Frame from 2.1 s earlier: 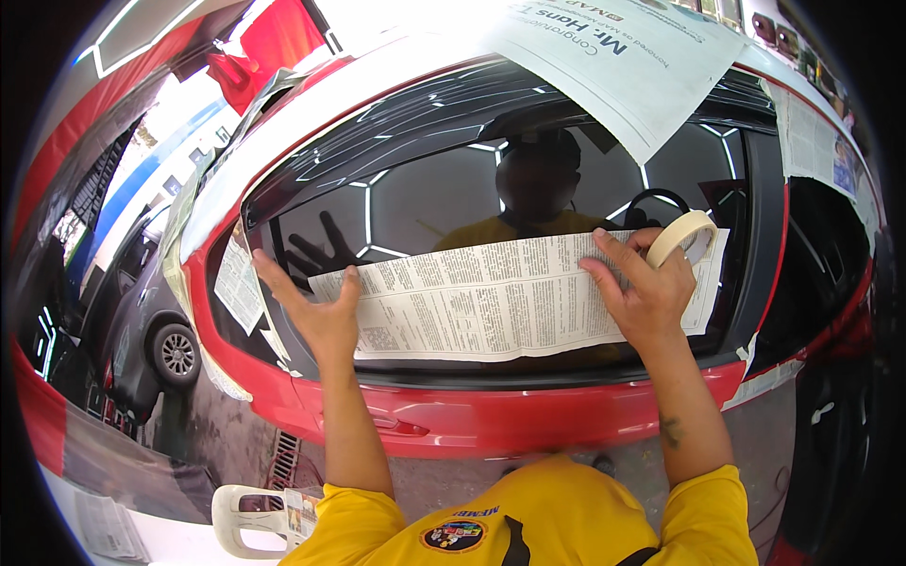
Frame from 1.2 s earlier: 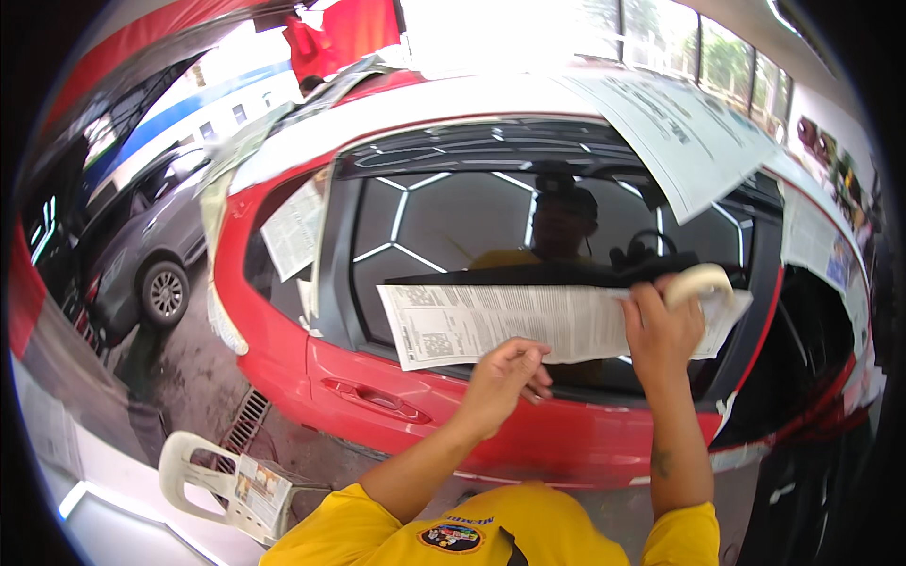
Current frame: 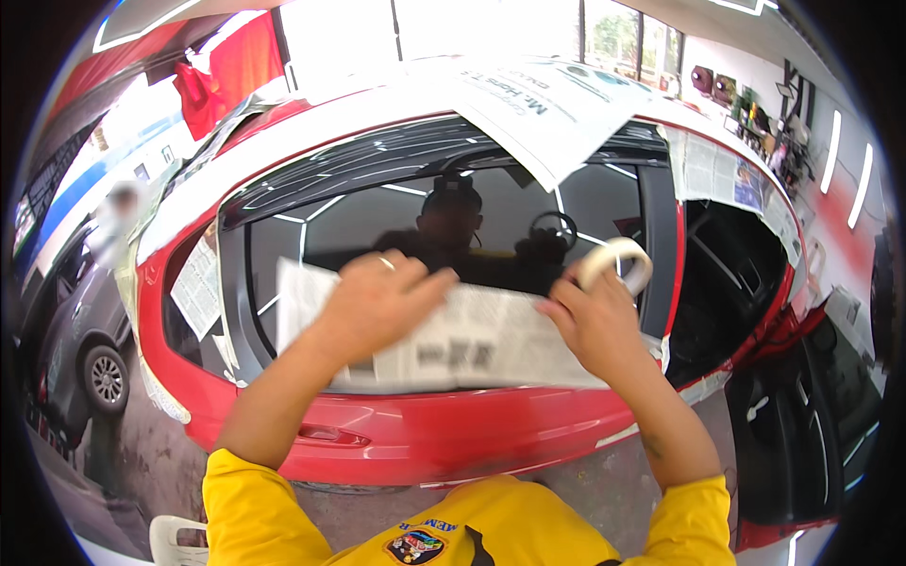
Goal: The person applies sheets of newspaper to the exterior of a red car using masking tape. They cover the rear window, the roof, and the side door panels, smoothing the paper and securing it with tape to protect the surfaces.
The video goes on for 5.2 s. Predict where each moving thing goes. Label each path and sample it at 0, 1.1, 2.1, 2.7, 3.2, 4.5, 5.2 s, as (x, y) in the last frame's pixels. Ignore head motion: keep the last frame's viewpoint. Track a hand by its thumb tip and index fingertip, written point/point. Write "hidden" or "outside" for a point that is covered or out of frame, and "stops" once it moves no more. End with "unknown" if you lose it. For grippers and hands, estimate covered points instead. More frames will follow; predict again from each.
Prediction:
roll of masking tape: (614, 267) (624, 261) (577, 251) stops
newspaper sheet: (460, 334) (475, 306) (469, 304) (464, 304) (450, 307) (460, 310) (434, 308)
left hand: (422, 303)/(441, 278) (456, 303)/(436, 246) (468, 270)/(433, 209) (412, 272)/(355, 213) (336, 279)/(270, 234) (461, 278)/(416, 213) (283, 292)/(226, 265)
right hand: (544, 309)/(560, 298) (564, 261)/(573, 265) (496, 274)/(525, 265) (497, 274)/(528, 265) (499, 273)/(530, 266) stops

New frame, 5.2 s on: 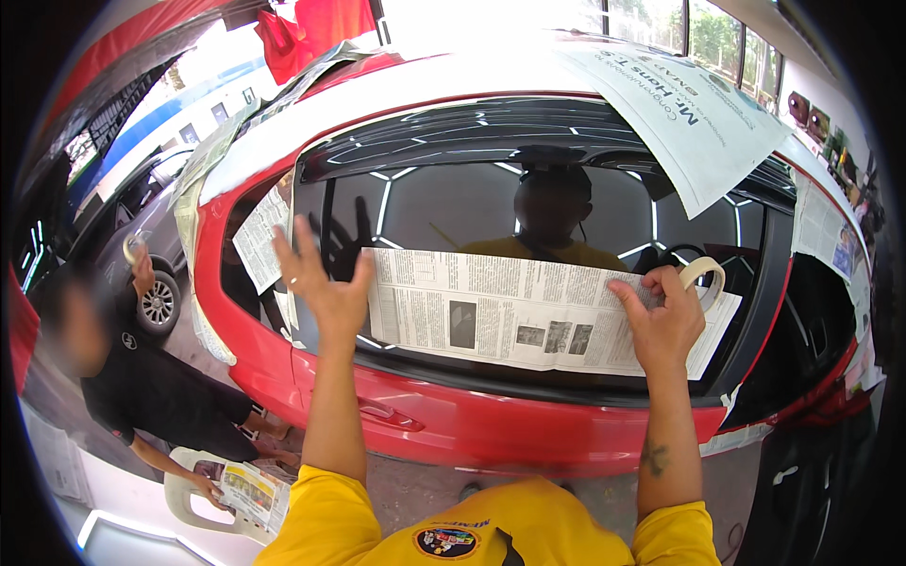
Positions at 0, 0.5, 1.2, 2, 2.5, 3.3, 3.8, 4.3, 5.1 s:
roll of masking tape: (701, 282) (705, 286) (639, 467) (794, 532) (765, 523) (748, 537) (741, 542) hidden hidden
newspaper sheet: (538, 311) (533, 317) (550, 489) outside outside outside outside (612, 560) (686, 556)
left hand: (366, 258)/(304, 220) (403, 324)/(398, 315) outside/(557, 486) (660, 553)/(649, 534) outside/(622, 556) (537, 556)/(531, 527) (537, 514)/(537, 511) (541, 491)/(559, 480) (514, 493)/(520, 465)
right hand: (616, 285)/(650, 282) (623, 281)/(656, 276) (529, 531)/(570, 477) (742, 548)/(758, 529) (670, 557)/(681, 554) (676, 563)/(680, 551) (728, 542)/(711, 540) (663, 565)/(692, 529) (741, 548)/(731, 528)

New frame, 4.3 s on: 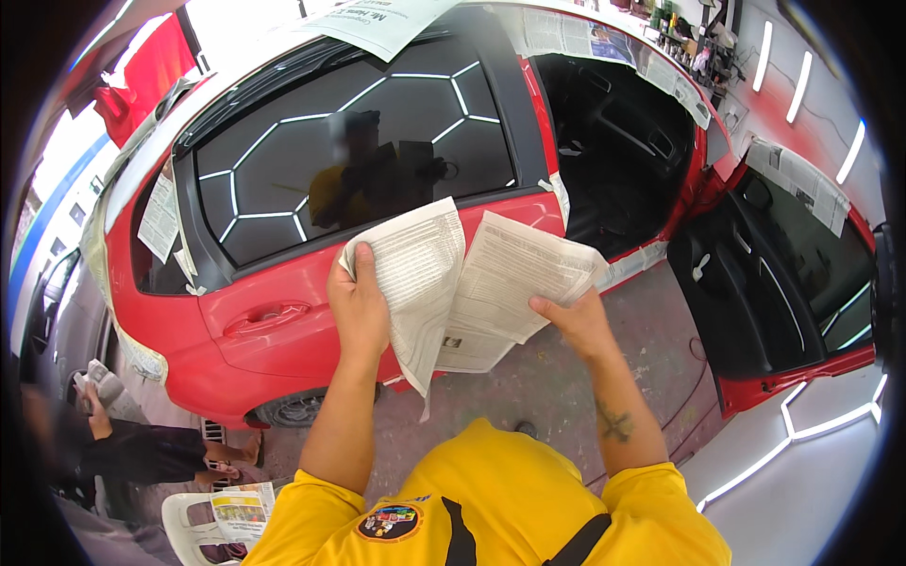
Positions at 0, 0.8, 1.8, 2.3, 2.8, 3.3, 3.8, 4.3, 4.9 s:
newspaper sheet: (474, 297) (552, 272) (536, 296) (631, 246) (687, 338) (679, 286) (671, 232) (613, 161) (591, 259)
torn newspaper piece: hidden (395, 277) (432, 301) (424, 255) (219, 144) outside outside outside hidden
left hand: (357, 242)/(374, 239) (354, 271)/(356, 260) (400, 279)/(402, 275) (329, 219)/(334, 216) (167, 156)/(142, 162) outside outside (588, 163)/(564, 156) (580, 225)/(555, 227)
right hand: (538, 292)/(544, 254) (609, 244)/(589, 242) (583, 267)/(572, 266) (702, 235)/(688, 230) (743, 333)/(738, 330) (713, 271)/(714, 275) (691, 223)/(692, 231) (659, 171)/(645, 165) (623, 266)/(606, 196)

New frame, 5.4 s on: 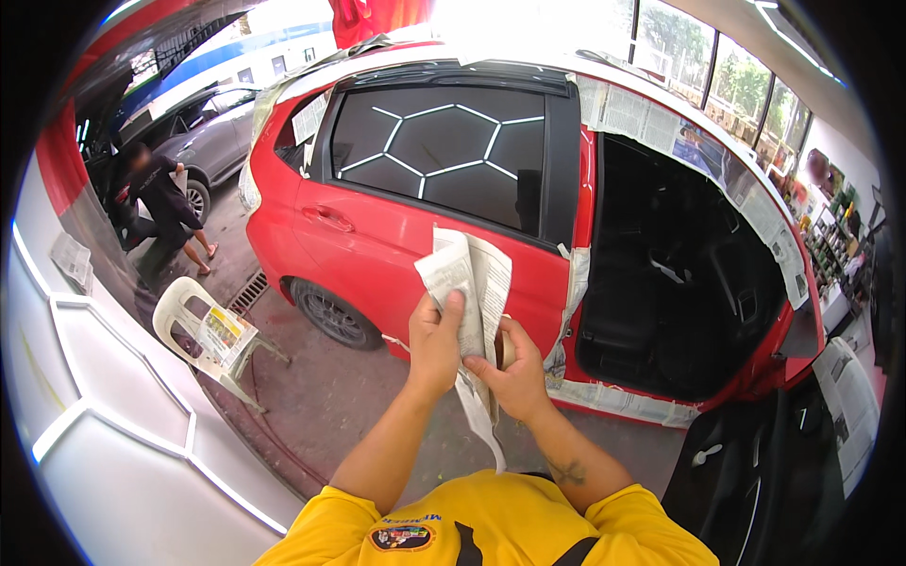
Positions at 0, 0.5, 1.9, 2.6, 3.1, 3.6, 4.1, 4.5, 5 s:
roll of masking tape: (505, 340) hidden hidden (645, 326) hidden hidden hidden hidden hidden
newspaper sheet: (470, 311) (541, 307) (519, 345) (566, 368) (566, 379) (555, 365) (537, 371) (623, 319) (669, 335)
torn newspaper strip: hidden hidden hidden hidden hidden hidden hidden (439, 305) (393, 328)
left hand: (452, 289)/(464, 282) (541, 306)/(535, 296) (467, 304)/(456, 290) (537, 305)/(528, 301) (528, 324)/(527, 329) (465, 361)/(472, 351) (428, 324)/(433, 315) (362, 261)/(375, 256) (256, 289)/(263, 285)
right hand: (468, 358)/(487, 317) (528, 365)/(568, 324) (572, 333)/(574, 320) (626, 348)/(624, 330) (644, 319)/(631, 309) (639, 309)/(627, 302) (639, 326)/(628, 311) (703, 310)/(699, 290) (768, 322)/(759, 308)

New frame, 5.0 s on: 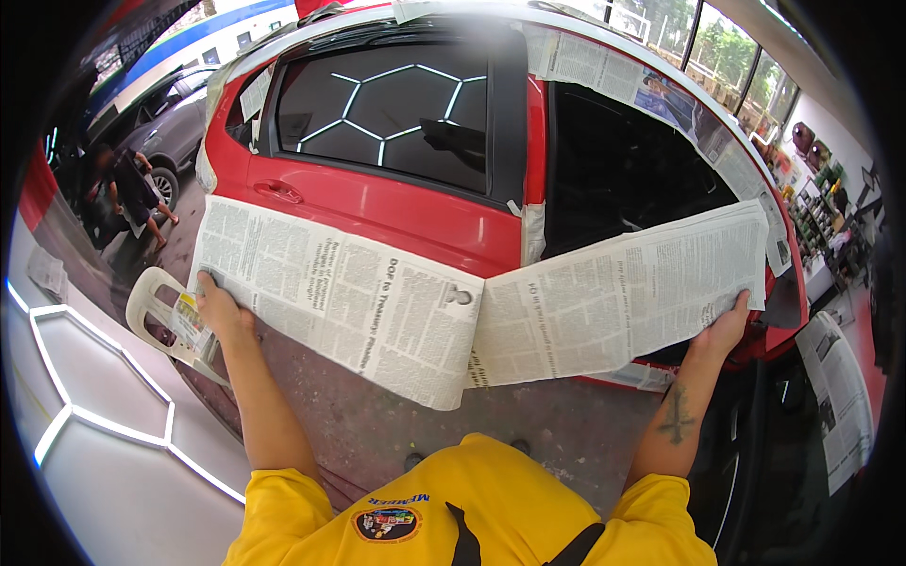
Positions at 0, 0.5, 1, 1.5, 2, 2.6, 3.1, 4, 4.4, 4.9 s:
roll of masking tape: hidden hidden (571, 273) (480, 279) hidden hidden hidden (631, 211) (582, 217) (521, 163)
newspaper sheet: (623, 300) (646, 331) (525, 232) (443, 243) (547, 253) (726, 235) (678, 361) (614, 232) (535, 215) (371, 172)
torn newspaper strip: (337, 297) (282, 313) (427, 227) (416, 242) (530, 255) (600, 36) (575, 10) hidden hidden hidden
left hand: (200, 271)/(208, 267) (149, 276)/(156, 272) (374, 250)/(402, 233) (396, 287)/(429, 266) (536, 247)/(548, 247) outside outside (591, 206)/(630, 155) (487, 190)/(501, 181) (293, 131)/(296, 133)
right hand: (745, 290)/(735, 273) (765, 300)/(758, 289) (519, 262)/(535, 277) (411, 301)/(432, 297) (542, 281)/(552, 266) (762, 351)/(770, 354) (736, 416)/(749, 415) (615, 239)/(615, 230) (549, 253)/(555, 234) (498, 182)/(504, 187)

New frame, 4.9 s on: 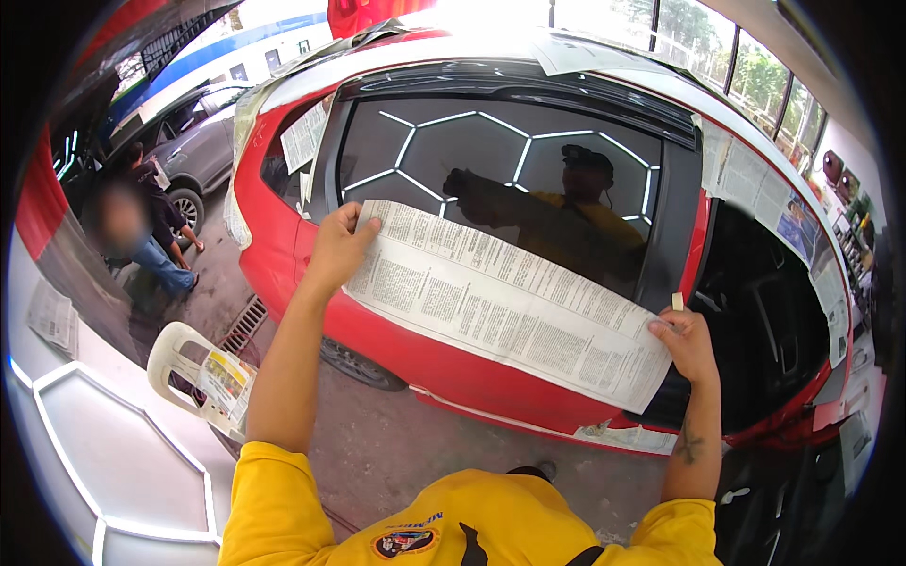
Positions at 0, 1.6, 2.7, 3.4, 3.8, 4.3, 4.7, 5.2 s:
roll of masking tape: (678, 304) (703, 264) (671, 215) (442, 146) (448, 147) (462, 143) stops
newspaper sheet: (507, 304) (432, 140) (469, 189) (474, 184) (462, 172) (449, 171) stops
left hand: (378, 219)/(381, 221) (420, 180)/(425, 175) (495, 212)/(469, 154) (399, 177)/(373, 139) (436, 182)/(421, 156) (456, 173)/(435, 152) (442, 165)/(437, 150) (440, 157)/(435, 147)
right hand: (653, 326)/(655, 327) (658, 247)/(676, 244) (669, 235)/(679, 230) (446, 175)/(446, 162) (442, 181)/(446, 167) (455, 173)/(447, 158) stops

